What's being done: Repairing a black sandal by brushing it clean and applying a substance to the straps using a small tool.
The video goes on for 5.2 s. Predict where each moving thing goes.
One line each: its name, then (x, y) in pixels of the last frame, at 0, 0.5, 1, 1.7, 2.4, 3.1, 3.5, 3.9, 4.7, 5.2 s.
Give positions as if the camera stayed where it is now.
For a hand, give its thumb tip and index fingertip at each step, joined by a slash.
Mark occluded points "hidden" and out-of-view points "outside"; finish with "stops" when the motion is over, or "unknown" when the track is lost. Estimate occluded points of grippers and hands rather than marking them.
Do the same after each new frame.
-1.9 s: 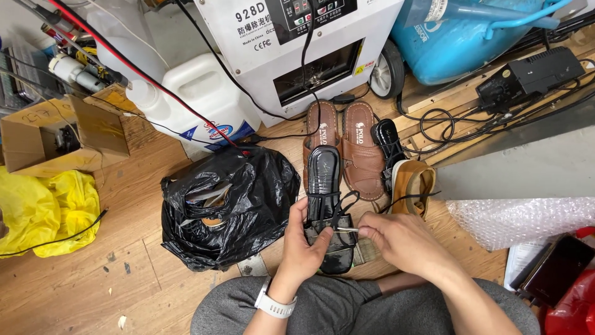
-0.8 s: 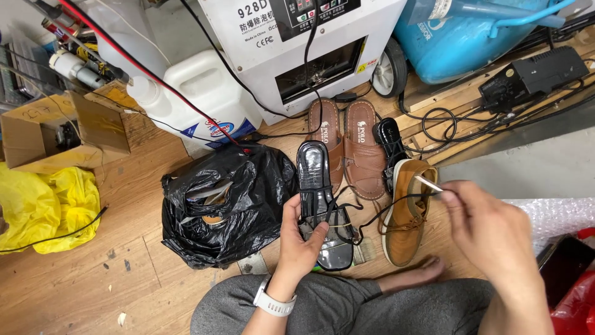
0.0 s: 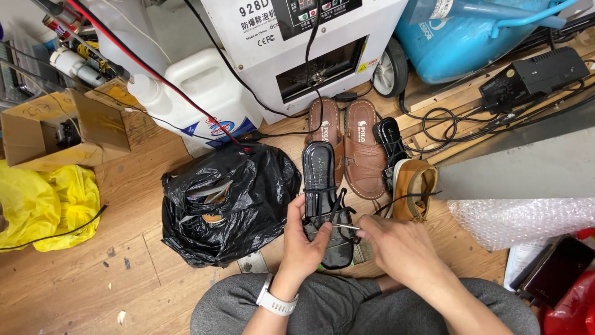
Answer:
metal tweezers: (349, 227) (426, 189) (450, 191) (350, 224) (453, 144) (362, 224) (353, 225) (380, 187) (367, 222) (374, 227)
left hand: (329, 221)/(313, 195) (329, 221)/(313, 195) (321, 216)/(302, 193) (325, 219)/(305, 194) (330, 222)/(314, 195) (324, 218)/(304, 194) (324, 219)/(305, 194) (326, 219)/(307, 195) (331, 229)/(317, 197) (338, 230)/(324, 198)
right hand: (377, 232)/(362, 230) (436, 197)/(440, 198) (466, 205)/(458, 196) (361, 231)/(356, 226) (461, 157)/(460, 156) (378, 229)/(372, 234) (366, 230)/(366, 236) (388, 208)/(381, 210) (376, 224)/(369, 237) (374, 224)/(372, 238)

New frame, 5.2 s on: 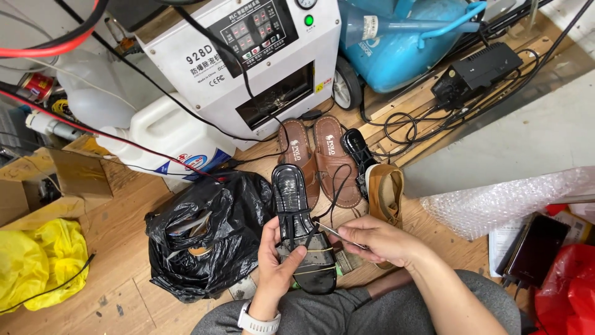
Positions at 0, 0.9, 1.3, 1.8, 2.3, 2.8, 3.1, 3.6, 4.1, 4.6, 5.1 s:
black strappy sandal: (300, 228) (300, 227) (297, 225) (295, 226) (296, 227) (296, 224) (293, 222) (289, 221) (287, 221) (289, 222) (291, 223)
metal tweezers: (340, 236) (329, 253) (329, 276) (331, 281) (332, 282) (331, 282) (363, 248) (325, 243) (323, 240) (316, 245) (313, 249)
left hand: (305, 244)/(290, 216) (299, 237)/(288, 214) (297, 235)/(283, 214) (289, 234)/(282, 215) (311, 251)/(281, 215) (310, 249)/(280, 214) (307, 249)/(276, 213) (305, 246)/(272, 214) (302, 243)/(272, 212) (302, 242)/(274, 214) (302, 243)/(274, 217)
right hand: (340, 233)/(341, 247) (347, 252)/(344, 262) (351, 272)/(348, 280) (364, 294)/(355, 283) (370, 285)/(357, 287) (369, 284)/(358, 287) (382, 258)/(380, 261) (337, 257)/(331, 235) (337, 251)/(329, 238) (333, 253)/(326, 241) (335, 255)/(325, 243)

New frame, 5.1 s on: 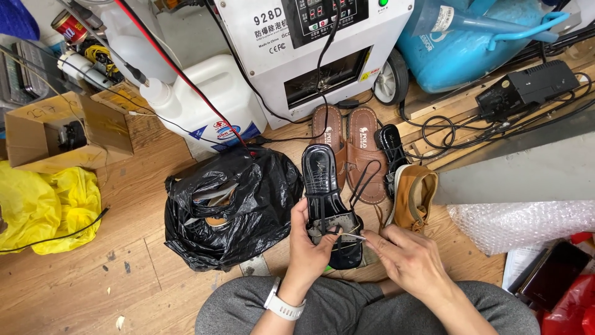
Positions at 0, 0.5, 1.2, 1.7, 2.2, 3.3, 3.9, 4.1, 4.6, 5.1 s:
black strappy sandal: (329, 207) (328, 208) (330, 209) (332, 208) (337, 209) (344, 212) (346, 213) (347, 214) (348, 217) (344, 213)
metal tweezers: (352, 236) (352, 238) (366, 240) (360, 237) (361, 232) (365, 228) (365, 228) (367, 227) (366, 225) (371, 228)
left hand: (337, 229)/(313, 198) (335, 225)/(311, 201) (337, 227)/(314, 204) (339, 228)/(316, 204) (346, 234)/(321, 201) (343, 226)/(332, 200) stops
right hand: (375, 246)/(365, 232) (379, 247)/(365, 236) (378, 247)/(371, 243) (374, 244)/(362, 251) (373, 239)/(364, 248) (377, 235)/(370, 243) (376, 237)/(373, 246) (379, 234)/(371, 238) stops

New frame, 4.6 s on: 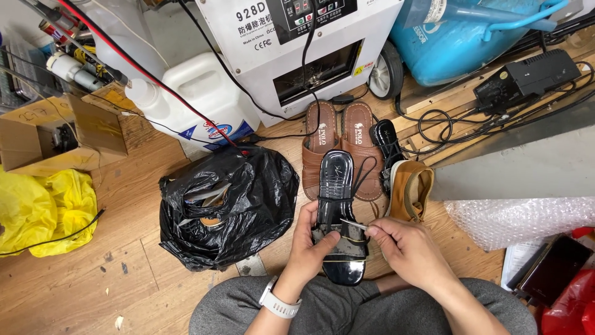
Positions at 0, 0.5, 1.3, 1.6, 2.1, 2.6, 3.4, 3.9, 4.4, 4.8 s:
black strappy sandal: (338, 218) (335, 213) (335, 214) (331, 214) (334, 214) (321, 209) (335, 214) (337, 215) (339, 217) (341, 218)
metal tweezers: (358, 225) (363, 228) (367, 228) (362, 239) (358, 236) (349, 252) (354, 224) (353, 228) (357, 228) (353, 231)
left hand: (338, 230)/(328, 202) (337, 227)/(324, 200) (339, 229)/(325, 202) (336, 229)/(320, 201) (337, 229)/(323, 203) (328, 227)/(304, 206) (337, 230)/(319, 205) (339, 232)/(324, 205) stops
right hand: (372, 232)/(369, 235) (375, 235)/(368, 236) (380, 235)/(387, 241) (386, 246)/(387, 259) (376, 238)/(389, 253) (363, 258)/(355, 252) (375, 237)/(377, 230) (375, 258)/(373, 230) (373, 234)/(380, 233) (380, 266)/(374, 233)

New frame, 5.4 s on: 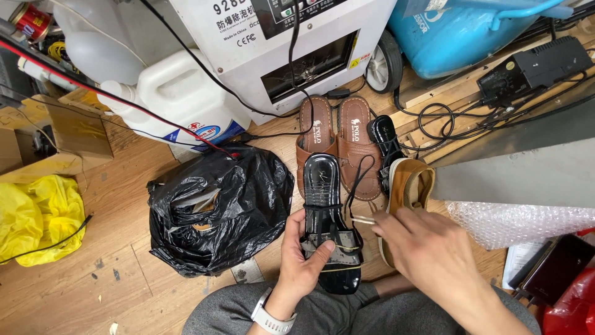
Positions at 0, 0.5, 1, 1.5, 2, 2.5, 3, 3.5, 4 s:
black strappy sandal: (329, 223) (323, 219) (322, 218) (327, 221) (317, 217) (320, 216) (298, 209) (297, 210) (306, 217)
metal tweezers: (364, 221) (346, 242) (352, 220) (370, 201) (346, 239) (357, 212) (399, 205) (371, 178) (393, 195)
tan lace-up shoe: (409, 190) (409, 190) (409, 190) (409, 190) (409, 190) (409, 190) (405, 214) (384, 158) (376, 176)
left hand: (333, 240)/(317, 211) (328, 239)/(306, 213) (327, 236)/(306, 210) (331, 240)/(316, 212) (325, 235)/(303, 210) (326, 233)/(307, 208) (307, 224)/(281, 201) (304, 222)/(279, 203) (311, 230)/(290, 209)
right hand: (388, 224)/(380, 224) (360, 245)/(371, 248) (369, 217)/(372, 231) (396, 200)/(386, 205) (359, 243)/(374, 247) (387, 215)/(367, 222) (397, 226)/(405, 200) (396, 190)/(387, 177) (387, 202)/(387, 188)

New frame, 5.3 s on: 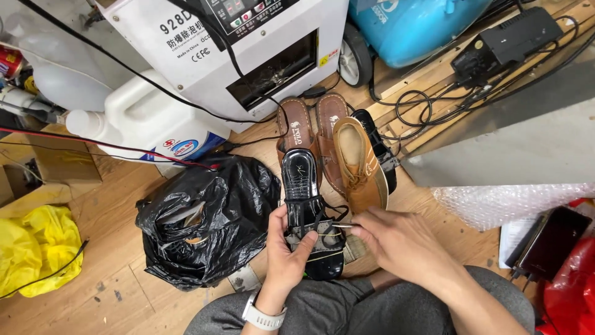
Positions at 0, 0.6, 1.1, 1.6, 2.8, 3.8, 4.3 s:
metal tweezers: (345, 225) (336, 234) (331, 232) (353, 201) (333, 233) (390, 204) (336, 235)
right hand: (356, 230)/(354, 230) (348, 238)/(355, 244) (343, 238)/(349, 242) (369, 204)/(361, 209) (345, 240)/(352, 247) (407, 212)/(401, 210) (351, 242)/(356, 249)

